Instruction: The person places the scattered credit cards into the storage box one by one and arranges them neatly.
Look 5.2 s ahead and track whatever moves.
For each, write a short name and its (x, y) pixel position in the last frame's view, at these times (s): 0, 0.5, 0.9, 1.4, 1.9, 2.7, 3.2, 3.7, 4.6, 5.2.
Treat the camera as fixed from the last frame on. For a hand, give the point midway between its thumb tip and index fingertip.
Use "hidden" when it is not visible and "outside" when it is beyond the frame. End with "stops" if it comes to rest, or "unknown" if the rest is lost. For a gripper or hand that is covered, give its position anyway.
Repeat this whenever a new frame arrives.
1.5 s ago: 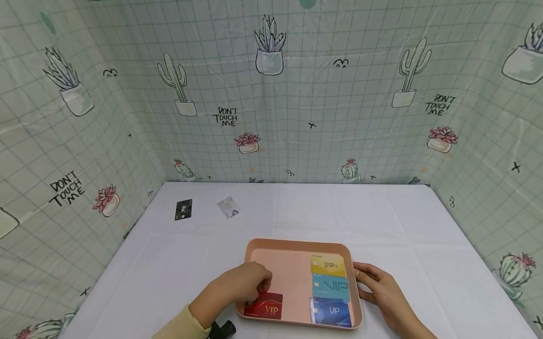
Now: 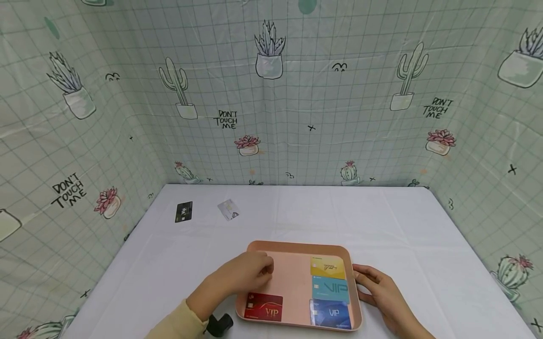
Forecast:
left hand: (273, 274) (268, 256) (260, 248) (254, 239) (242, 234) (218, 227) (199, 222) (188, 220) (186, 225) (184, 231)

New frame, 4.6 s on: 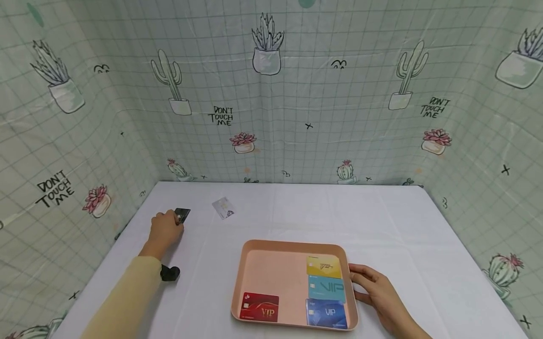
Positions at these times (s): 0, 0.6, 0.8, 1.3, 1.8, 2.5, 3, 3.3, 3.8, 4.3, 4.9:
black VIP card: (181, 216) (182, 219) (187, 222) (202, 224) (220, 226) (245, 248) (259, 268) (259, 275) (257, 280) stops
left hand: (180, 224) (178, 230) (183, 231) (198, 231) (216, 231) (240, 250) (251, 269) (250, 275) (248, 279) stops

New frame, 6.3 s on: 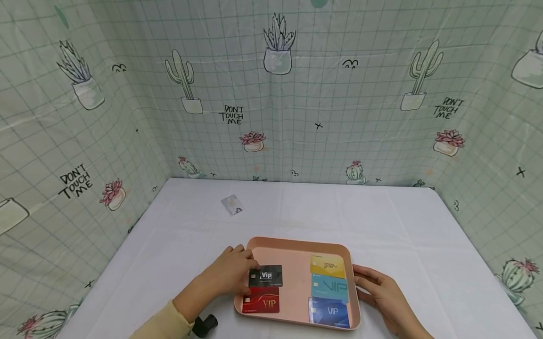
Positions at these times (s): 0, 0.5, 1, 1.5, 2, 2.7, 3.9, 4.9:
silver-white card: (232, 204) (232, 204) (232, 204) (233, 205) (232, 205) (233, 208) (254, 218) (271, 242)
left hand: (258, 280) (251, 241) (233, 217) (231, 205) (231, 203) (232, 206) (252, 225) (266, 254)

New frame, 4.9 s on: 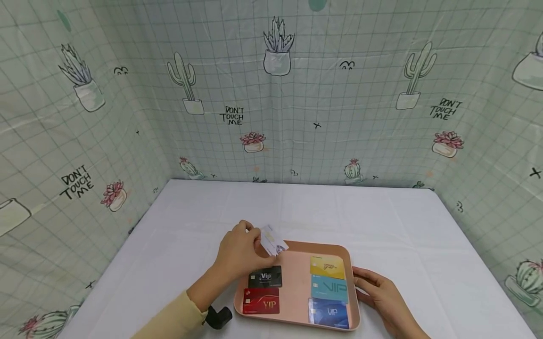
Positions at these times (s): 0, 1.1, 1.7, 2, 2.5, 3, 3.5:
silver-white card: (272, 241) (276, 263) (276, 261) (274, 265) (273, 262) (267, 260) (267, 260)
left hand: (268, 253) (273, 261) (275, 262) (273, 270) (272, 271) (267, 290) (276, 314)

